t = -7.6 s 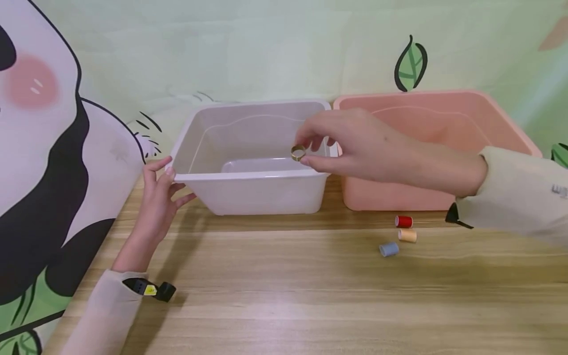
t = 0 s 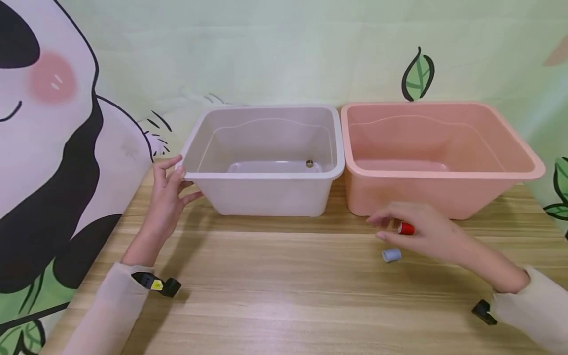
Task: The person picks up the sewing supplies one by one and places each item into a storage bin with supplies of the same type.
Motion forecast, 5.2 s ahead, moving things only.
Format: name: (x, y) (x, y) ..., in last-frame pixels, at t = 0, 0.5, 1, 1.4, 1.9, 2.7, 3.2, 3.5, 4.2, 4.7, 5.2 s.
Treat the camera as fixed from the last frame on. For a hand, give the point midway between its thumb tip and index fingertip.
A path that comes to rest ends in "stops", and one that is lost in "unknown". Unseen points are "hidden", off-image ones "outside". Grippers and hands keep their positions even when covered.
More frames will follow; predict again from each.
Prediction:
light blue thread spool: (391, 255) (391, 255) (391, 255) (391, 255) (392, 255) (393, 254) (397, 248) (398, 243) (400, 230) (401, 218) (404, 210)
right hand: (364, 225) (384, 240) (389, 247) (386, 248) (382, 249) (382, 249) (388, 245) (389, 238) (391, 226) (392, 218) (395, 211)

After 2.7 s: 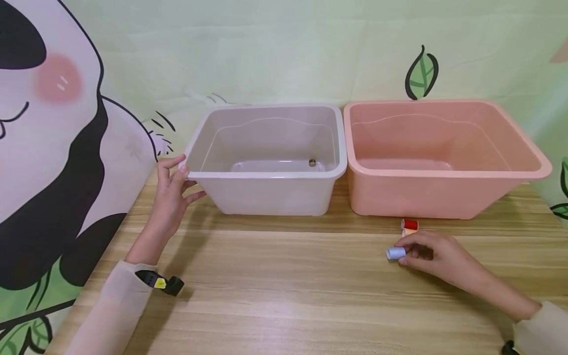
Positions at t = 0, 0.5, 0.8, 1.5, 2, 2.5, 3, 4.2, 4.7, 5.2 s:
light blue thread spool: (396, 253) (400, 248) (402, 243) (403, 230) (405, 218) (407, 209) (409, 202) (417, 181) (418, 172) (415, 161)
right hand: (386, 249) (391, 244) (392, 238) (394, 226) (396, 217) (398, 210) (402, 203) (408, 185) (407, 178) (406, 168)

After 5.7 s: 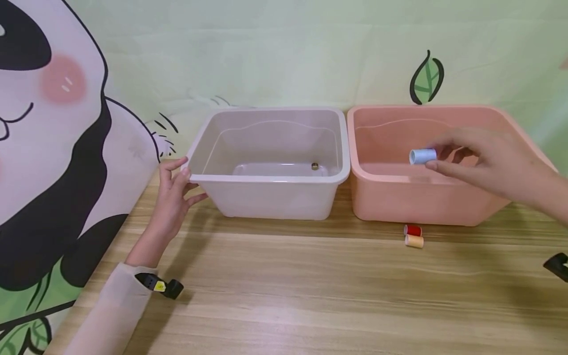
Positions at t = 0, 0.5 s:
light blue thread spool: (422, 156) (427, 143)
right hand: (415, 165) (421, 151)

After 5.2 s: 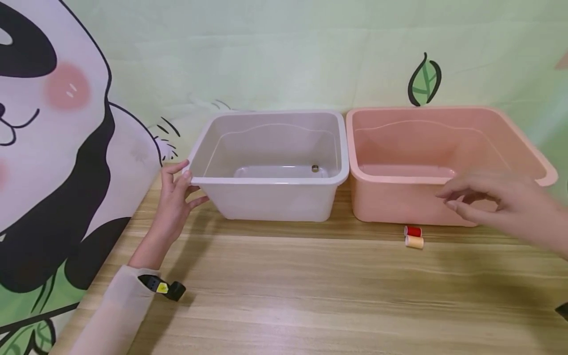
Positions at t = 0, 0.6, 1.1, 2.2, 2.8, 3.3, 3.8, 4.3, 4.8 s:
pale orange thread spool: (414, 242) (414, 242) (414, 242) (413, 246) (414, 244) (420, 238) (418, 234) (417, 229) (419, 226)
right hand: (430, 201) (410, 228) (407, 237) (404, 244) (402, 241) (408, 237) (409, 234) (408, 229) (409, 227)

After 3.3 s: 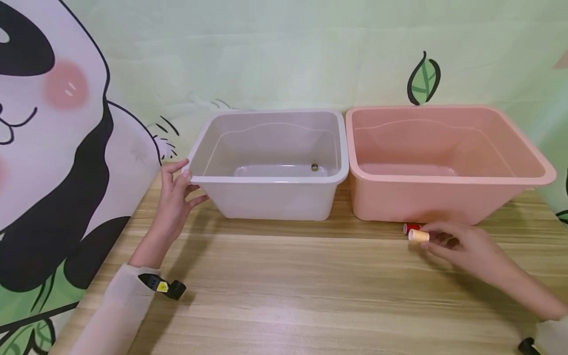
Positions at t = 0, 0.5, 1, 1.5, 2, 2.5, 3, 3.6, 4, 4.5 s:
pale orange thread spool: (419, 237) (417, 232) (416, 227) (419, 225) (418, 220) (416, 215) (418, 209) (420, 203) (422, 198) (422, 193)
right hand: (407, 235) (408, 232) (407, 228) (408, 226) (408, 222) (405, 217) (408, 210) (411, 205) (410, 203) (412, 198)

